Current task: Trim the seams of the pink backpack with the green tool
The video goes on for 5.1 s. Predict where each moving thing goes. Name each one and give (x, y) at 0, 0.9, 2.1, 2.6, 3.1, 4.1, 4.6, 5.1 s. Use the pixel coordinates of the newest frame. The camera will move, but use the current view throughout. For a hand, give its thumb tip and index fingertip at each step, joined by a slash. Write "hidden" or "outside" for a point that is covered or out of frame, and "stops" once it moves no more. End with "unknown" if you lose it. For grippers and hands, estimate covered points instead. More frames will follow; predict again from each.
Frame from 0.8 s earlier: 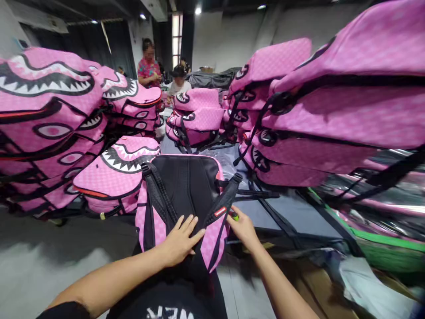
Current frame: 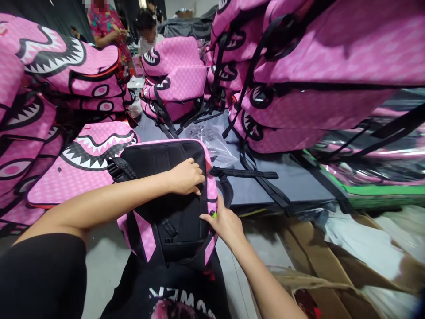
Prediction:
pink shark backpack: (169, 202) (172, 199) (161, 185) (162, 184) (163, 182) (163, 177) (163, 178) (164, 184)
green pen-shaped trimming tool: (215, 215) (227, 202) (224, 187) (222, 180) (223, 178) (222, 174) (222, 175) (225, 180)
left hand: (200, 194)/(196, 183) (191, 184)/(187, 171) (196, 185)/(196, 186) (198, 185)/(196, 185) stops
right hand: (205, 214)/(220, 196) (214, 198)/(216, 197) (206, 181)/(208, 186) (205, 177)/(208, 181) (205, 176)/(208, 181) (205, 173)/(208, 178) (204, 174)/(207, 179) (206, 178)/(208, 182)

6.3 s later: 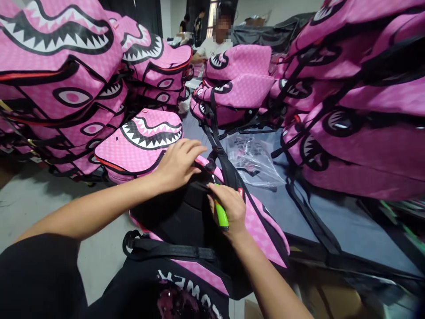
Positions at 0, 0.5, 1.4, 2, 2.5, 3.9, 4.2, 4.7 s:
pink shark backpack: (203, 226) (205, 221) (199, 207) (196, 205) (197, 204) (204, 191) (202, 188) (204, 194)
green pen-shaped trimming tool: (220, 211) (225, 215) (224, 192) (216, 188) (219, 188) (271, 178) (216, 174) (254, 180)
left hand: (200, 171)/(205, 156) (204, 189)/(223, 152) (205, 176)/(214, 154) (205, 173)/(213, 154) (205, 173)/(213, 154) (180, 180)/(186, 168) (184, 181)/(187, 168) (182, 175)/(187, 165)
right hand: (210, 197)/(207, 185) (215, 203)/(212, 191) (214, 189)/(208, 187) (212, 189)/(206, 185) (214, 190)/(206, 186) (255, 170)/(246, 159) (217, 178)/(213, 174) (254, 178)/(250, 178)

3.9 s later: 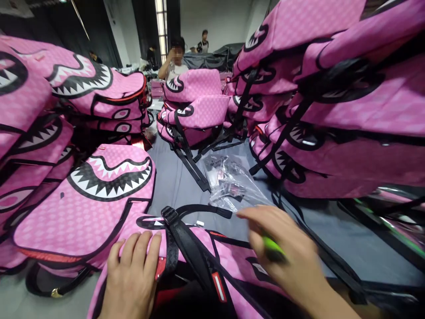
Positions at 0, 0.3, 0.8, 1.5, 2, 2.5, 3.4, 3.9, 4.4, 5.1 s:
pink shark backpack: (189, 275) (185, 266) (189, 282) (187, 309) (185, 296) (182, 301) (183, 294) (184, 293) (190, 307) outside
green pen-shaped trimming tool: (274, 248) (199, 215) (242, 212) (247, 292) (204, 262) (207, 262) (205, 262) (205, 260) (208, 264) (187, 295)
left hand: (151, 261)/(157, 236) (158, 257)/(159, 235) (152, 254)/(158, 231) (180, 235)/(186, 217) (182, 226)/(186, 213) (183, 227)/(185, 212) (182, 222)/(185, 213) (182, 224)/(185, 213) (184, 228)/(187, 209) (153, 271)/(170, 210)
right hand: (246, 229)/(231, 215) (201, 219)/(196, 216) (241, 211)/(237, 210) (237, 291)/(231, 274) (197, 265)/(191, 254) (200, 264)/(192, 256) (194, 255)/(193, 252) (194, 253)/(194, 253) (194, 254)/(194, 257) (174, 291)/(180, 308)

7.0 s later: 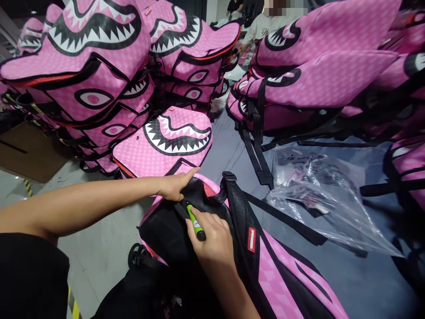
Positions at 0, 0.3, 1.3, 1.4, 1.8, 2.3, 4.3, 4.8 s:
pink shark backpack: (226, 248) (226, 249) (229, 256) (226, 258) (210, 232) (211, 202) (202, 225) (210, 258)
green pen-shaped trimming tool: (195, 222) (195, 220) (193, 212) (196, 217) (293, 243) (326, 211) (345, 215) (382, 247)
small black tag: hidden hidden hidden hidden hidden hidden (324, 203) (290, 194)
left hand: (181, 198)/(198, 168) (181, 197)/(198, 166) (179, 197)/(198, 166) (179, 197)/(198, 166) (178, 196)/(198, 168) (179, 199)/(198, 168) (184, 202)/(198, 168) (263, 197)/(283, 181)
right hand: (190, 219)/(189, 209) (189, 217)/(188, 208) (187, 212)/(186, 203) (187, 212)/(186, 203) (279, 225)/(266, 213) (335, 214)/(323, 210) (350, 222)/(340, 226) (329, 224)/(315, 223)

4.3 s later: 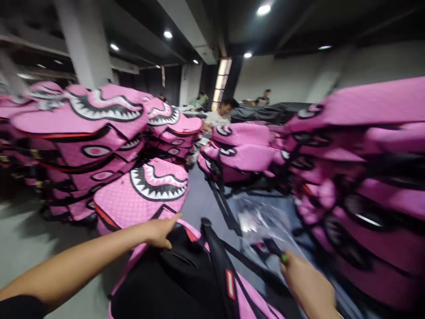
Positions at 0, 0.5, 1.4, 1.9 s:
pink shark backpack: (186, 279) (199, 308) (176, 295) (183, 298)
green pen-shaped trimming tool: (284, 258) (289, 273) (226, 255) (184, 272)
small black tag: (271, 248) (244, 239) (197, 244) hidden
left hand: (169, 253)/(181, 217) (229, 242)/(238, 229) (162, 249)/(158, 220) (160, 267)/(158, 234)
right hand: (288, 263)/(284, 268) (265, 260)/(261, 261) (206, 247)/(207, 252) (190, 268)/(184, 272)

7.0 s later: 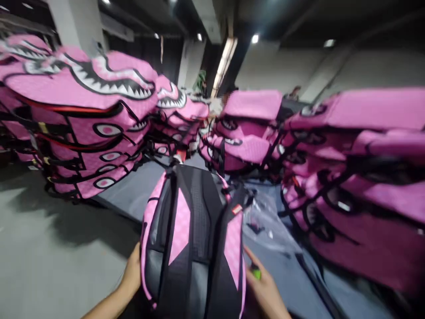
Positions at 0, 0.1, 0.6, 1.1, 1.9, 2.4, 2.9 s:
green pen-shaped trimming tool: (256, 272) (257, 275) (223, 271) (234, 275) (246, 270) (278, 276) (254, 262)
pink shark backpack: (193, 244) (191, 249) (187, 252) (191, 247) (198, 258) (195, 247) (193, 238)
left hand: (145, 240)/(145, 237) (128, 257)/(126, 246) (188, 272)/(198, 253) (233, 246)/(222, 230) (218, 220)/(206, 209) (223, 250)/(224, 241) (220, 245)/(219, 242)
right hand: (240, 261)/(242, 247) (245, 266)/(247, 256) (225, 270)/(219, 267) (233, 269)/(240, 248) (245, 269)/(239, 245) (284, 259)/(254, 252) (247, 251)/(245, 248)

